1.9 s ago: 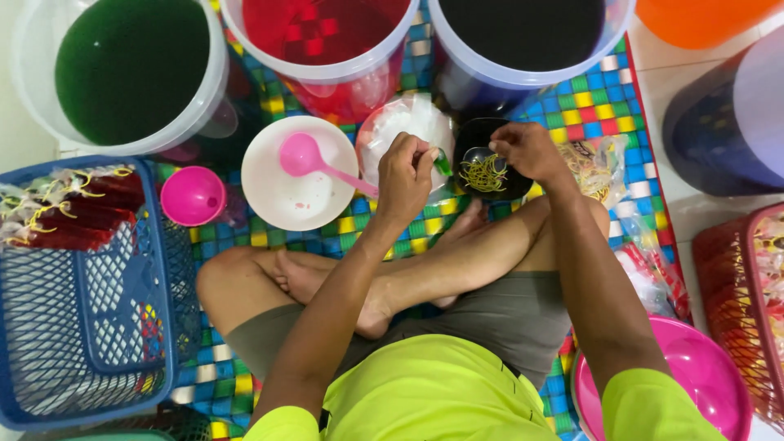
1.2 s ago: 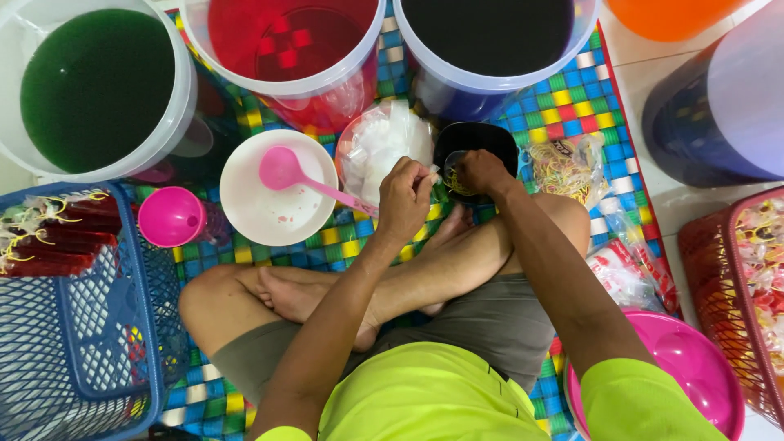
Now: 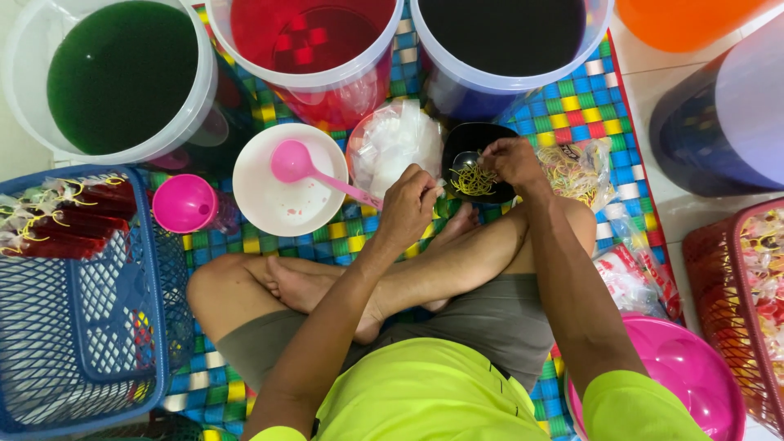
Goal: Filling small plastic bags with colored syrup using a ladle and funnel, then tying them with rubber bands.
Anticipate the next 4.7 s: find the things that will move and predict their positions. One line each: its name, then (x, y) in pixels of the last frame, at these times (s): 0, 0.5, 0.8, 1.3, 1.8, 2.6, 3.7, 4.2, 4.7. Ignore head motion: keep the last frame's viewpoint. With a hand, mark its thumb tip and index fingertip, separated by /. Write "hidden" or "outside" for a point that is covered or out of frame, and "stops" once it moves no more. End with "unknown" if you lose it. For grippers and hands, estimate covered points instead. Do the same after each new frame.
small bag of green syrup: (436, 196) (393, 209) (321, 202) (299, 229) (272, 228) (268, 230) (302, 212) (281, 209) (284, 213)
yellow rubber band: (481, 159) (410, 164) (344, 175) (305, 209) (298, 208) (294, 206) (309, 239) (309, 216) (292, 211)
left hand: (440, 189)/(432, 191) (388, 196)/(380, 200) (331, 209)/(325, 209) (295, 225)/(294, 226) (270, 217)/(266, 220) (259, 218)/(261, 224) (295, 212)/(299, 211) (274, 229)/(273, 228) (267, 213)/(265, 213)
right hand: (484, 160)/(485, 156) (413, 162)/(417, 147) (349, 178)/(354, 160) (311, 208)/(309, 189) (326, 206)/(327, 205) (332, 200)/(333, 201) (324, 249)/(318, 251) (337, 208)/(338, 215) (318, 212)/(316, 219)

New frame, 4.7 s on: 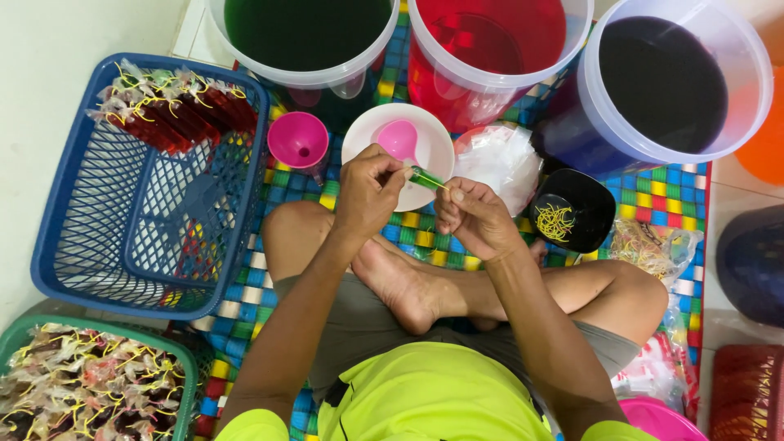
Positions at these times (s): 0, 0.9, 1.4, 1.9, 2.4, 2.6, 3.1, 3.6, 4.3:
small bag of green syrup: (424, 179) (420, 235) (418, 221) (415, 210) (415, 197) (466, 201) (424, 224) (423, 196) (428, 212)
yellow rubber band: (431, 180) (446, 202) (435, 201) (435, 196) (429, 200) (439, 217) (442, 206) (442, 179) (441, 186)
left hand: (408, 173)/(407, 172) (430, 208)/(431, 207) (415, 205)/(415, 203) (413, 198)/(410, 197) (410, 184)/(409, 185) (437, 196)/(438, 204) (426, 205)/(425, 208) (432, 176)/(433, 180) (435, 190)/(436, 194)
right hand: (455, 190)/(446, 196) (467, 201)/(461, 207) (456, 201)/(449, 208) (453, 198)/(446, 205) (446, 205)/(438, 209) (437, 231)/(431, 240) (460, 206)/(452, 211) (460, 186)/(452, 183) (447, 197)/(443, 185)

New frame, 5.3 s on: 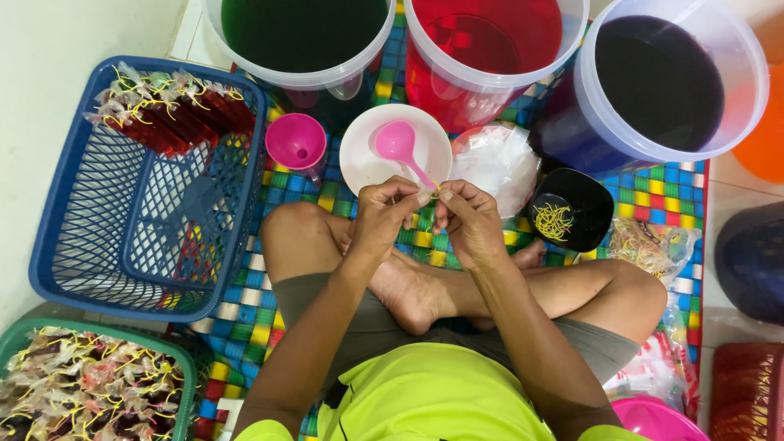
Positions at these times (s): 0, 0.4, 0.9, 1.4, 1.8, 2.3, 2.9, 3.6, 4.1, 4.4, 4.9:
small bag of green syrup: (425, 216) (424, 220) (413, 212) (425, 219) (425, 222) (420, 210) (424, 208) (424, 207) (420, 208) (407, 215) (396, 213)
yellow rubber band: (435, 191) (435, 193) (433, 197) (431, 195) (430, 202) (441, 196) (439, 193) (428, 181) (405, 204) (402, 216) (398, 223)
left hand: (427, 196)/(422, 193) (428, 203)/(428, 199) (426, 202)/(428, 203) (427, 198)/(428, 200) (422, 205)/(427, 204) (430, 195)/(425, 195) (435, 201)/(437, 181) (426, 177)/(428, 173) (404, 170)/(406, 168) (391, 163)/(394, 160) (380, 162)/(383, 161)
right hand: (443, 191)/(438, 190) (438, 194)/(434, 196) (440, 191)/(435, 200) (438, 195)/(434, 186) (440, 207)/(435, 204) (455, 199)/(449, 195) (449, 198)/(443, 194) (440, 188)/(435, 192) (409, 233)/(405, 236) (408, 238)/(404, 244) (407, 241)/(402, 248)

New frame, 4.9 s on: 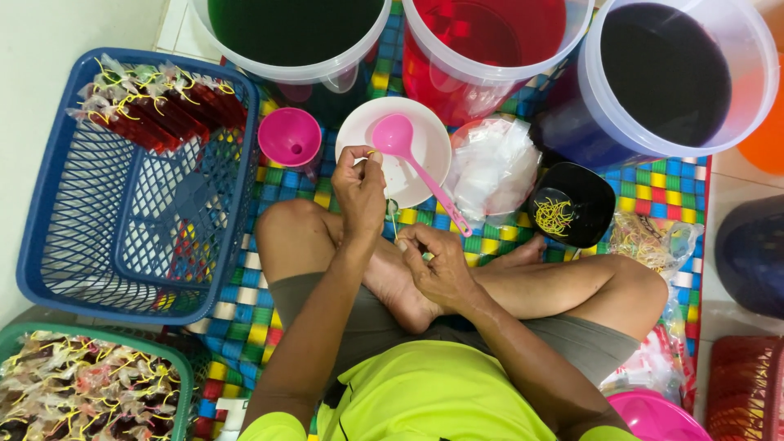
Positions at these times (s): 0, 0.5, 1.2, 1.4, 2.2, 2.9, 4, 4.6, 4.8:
small bag of green syrup: (391, 209) (391, 210) (414, 229) (412, 226) (368, 202) (181, 96) (205, 85) (219, 97) (219, 93)
yellow rubber band: (393, 220) (393, 220) (414, 219) (410, 219) (370, 198) (198, 99) hidden (220, 97) (219, 94)
left hand: (375, 157)/(378, 156) (376, 159)/(379, 157) (411, 219)/(418, 207) (414, 230)/(419, 208) (381, 208)/(371, 186) (213, 112)/(192, 86) (234, 116)/(232, 104) (233, 118)/(233, 104) (232, 122)/(236, 102)
right hand: (403, 238)/(398, 246) (401, 239)/(396, 246) (425, 214)/(420, 221) (421, 214)/(418, 221) (373, 192)/(373, 194) (168, 74)/(176, 80) (208, 78)/(209, 80) (215, 82)/(219, 82) (218, 79)/(220, 79)

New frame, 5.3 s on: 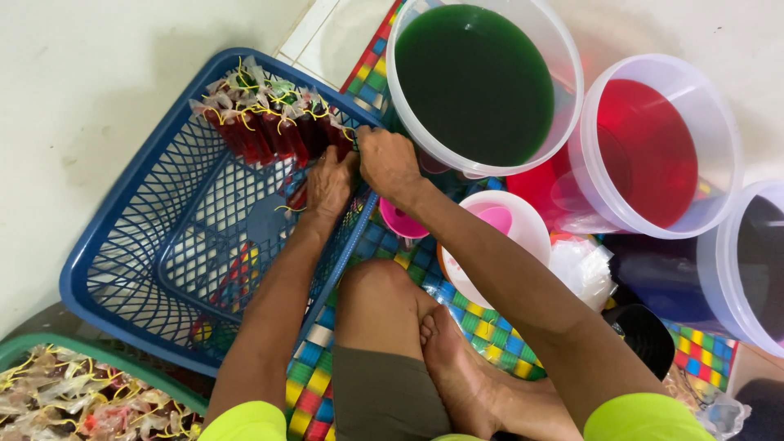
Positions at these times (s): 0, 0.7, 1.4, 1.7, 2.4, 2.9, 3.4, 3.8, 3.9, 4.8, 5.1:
small bag of green syrup: (355, 142) (357, 146) (359, 146) (356, 143) (352, 143) (354, 141) (353, 142) (352, 142) (354, 144) (369, 158) (369, 158)
small bag of red syrup: (298, 196) (298, 196) (308, 174) (301, 173) (327, 148) (336, 170) (329, 161) (337, 162) (344, 163) (361, 178) (400, 194)
left hand: (348, 164)/(352, 163) (351, 160)/(334, 136) (319, 195)/(304, 178) (292, 190)/(291, 177) (342, 168)/(326, 144) (358, 180)/(359, 177) (360, 175)/(353, 163) (357, 173)/(352, 170) (361, 172)/(353, 169) (358, 182)/(343, 172) (349, 179)/(339, 171)
right hand: (369, 145)/(368, 147) (368, 146)/(370, 144) (369, 146)/(367, 145) (368, 143)/(364, 143) (365, 141)/(363, 145) (360, 137)/(363, 145) (362, 134)/(365, 139) (362, 135)/(363, 139) (364, 135)/(366, 141) (392, 181)/(386, 163) (417, 204)/(414, 190)

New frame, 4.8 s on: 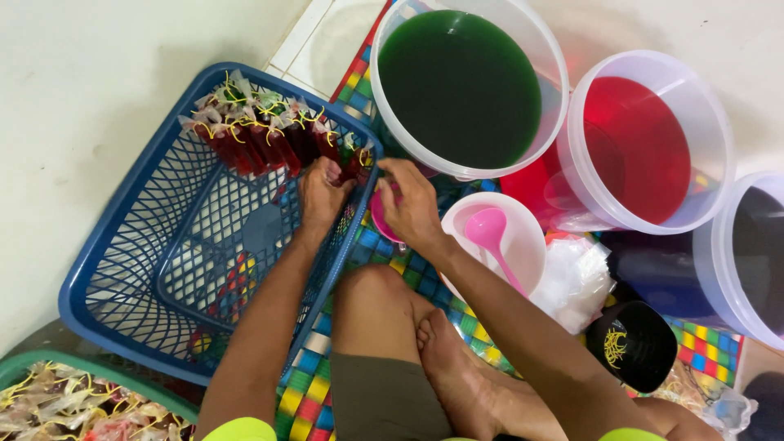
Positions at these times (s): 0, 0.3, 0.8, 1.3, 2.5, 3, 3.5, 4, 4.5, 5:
empty clear plastic bag: hidden hidden hidden hidden hidden hidden hidden (564, 293) (567, 295) (602, 333)
left hand: (353, 184)/(338, 175) (344, 182)/(333, 174) (414, 212)/(413, 207) (599, 325)/(606, 327) (590, 374)/(588, 367) (596, 373)/(592, 368) (597, 371)/(593, 368) (597, 371)/(593, 370) (602, 377)/(600, 376) (625, 375)/(633, 362)
right hand: (382, 180)/(374, 163) (408, 201)/(403, 187) (469, 225)/(471, 210) (630, 315)/(637, 307) (561, 306)/(567, 301) (577, 286)/(585, 284) (565, 281)/(574, 280) (569, 291)/(566, 287) (574, 291)/(578, 286) (593, 310)/(594, 299)

